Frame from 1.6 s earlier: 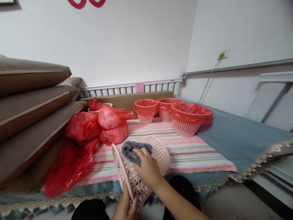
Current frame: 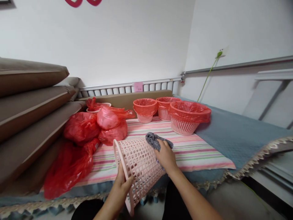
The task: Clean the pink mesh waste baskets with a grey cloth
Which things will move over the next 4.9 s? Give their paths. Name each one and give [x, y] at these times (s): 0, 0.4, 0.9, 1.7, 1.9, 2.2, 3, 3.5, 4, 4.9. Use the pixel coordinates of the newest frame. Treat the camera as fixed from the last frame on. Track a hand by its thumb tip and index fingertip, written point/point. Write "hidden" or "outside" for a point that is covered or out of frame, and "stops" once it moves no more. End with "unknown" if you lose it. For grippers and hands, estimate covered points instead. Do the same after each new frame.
pink mesh waste basket: [140, 166] [140, 169] [140, 170] [144, 168] [142, 170] [143, 170] [150, 166] [146, 167] [151, 164] [147, 166]
grey cloth: [156, 142] [146, 143] [149, 143] [128, 151] [155, 139] [157, 139] [126, 156] [165, 140] [119, 154] [169, 138]
left hand: [133, 172]/[125, 157] [133, 179]/[125, 162] [133, 184]/[124, 167] [135, 192]/[131, 171] [136, 197]/[133, 174] [135, 179]/[127, 161] [137, 181]/[134, 170] [139, 185]/[132, 165] [138, 185]/[133, 169] [141, 188]/[136, 167]
right hand: [157, 149]/[157, 140] [146, 151]/[145, 142] [151, 152]/[150, 142] [133, 160]/[130, 148] [156, 145]/[156, 140] [160, 146]/[161, 139] [137, 172]/[129, 155] [170, 147]/[170, 140] [130, 169]/[122, 152] [170, 144]/[170, 141]

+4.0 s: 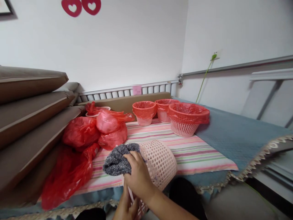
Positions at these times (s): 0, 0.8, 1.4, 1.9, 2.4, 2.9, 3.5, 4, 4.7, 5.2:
pink mesh waste basket: [152, 169] [148, 170] [146, 176] [147, 176] [147, 173] [154, 169] [147, 175] [146, 175] [142, 171] [140, 170]
grey cloth: [119, 159] [169, 141] [138, 150] [135, 156] [171, 144] [123, 160] [162, 143] [152, 146] [147, 146] [151, 146]
left hand: [139, 191]/[133, 174] [142, 194]/[137, 171] [138, 179]/[130, 162] [139, 183]/[132, 166] [138, 182]/[127, 167] [136, 188]/[133, 179] [141, 185]/[129, 168] [139, 177]/[132, 163] [134, 178]/[127, 164] [135, 177]/[129, 164]
right hand: [130, 174]/[123, 157] [171, 147]/[170, 144] [145, 163]/[141, 149] [146, 171]/[138, 154] [172, 151]/[172, 145] [134, 177]/[127, 158] [167, 151]/[166, 142] [156, 156]/[153, 145] [154, 156]/[150, 144] [155, 156]/[153, 146]

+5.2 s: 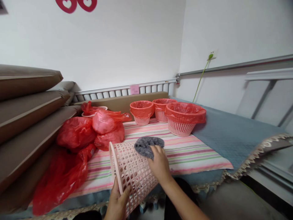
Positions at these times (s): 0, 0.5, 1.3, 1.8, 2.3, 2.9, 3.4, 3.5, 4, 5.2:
pink mesh waste basket: [136, 172] [139, 169] [138, 170] [142, 173] [143, 172] [150, 169] [143, 174] [143, 174] [144, 175] [145, 171]
grey cloth: [147, 147] [138, 147] [149, 143] [129, 151] [159, 141] [120, 155] [157, 143] [157, 142] [146, 146] [153, 142]
left hand: [130, 180]/[124, 166] [133, 183]/[129, 169] [132, 168]/[124, 157] [132, 176]/[127, 163] [133, 172]/[125, 158] [135, 178]/[129, 163] [137, 184]/[131, 167] [136, 183]/[130, 165] [135, 174]/[126, 161] [134, 172]/[126, 161]
right hand: [152, 158]/[149, 147] [146, 159]/[142, 146] [153, 153]/[151, 143] [141, 162]/[134, 149] [165, 148]/[165, 140] [131, 167]/[123, 153] [162, 149]/[161, 142] [162, 149]/[160, 142] [151, 156]/[147, 145] [158, 149]/[156, 140]

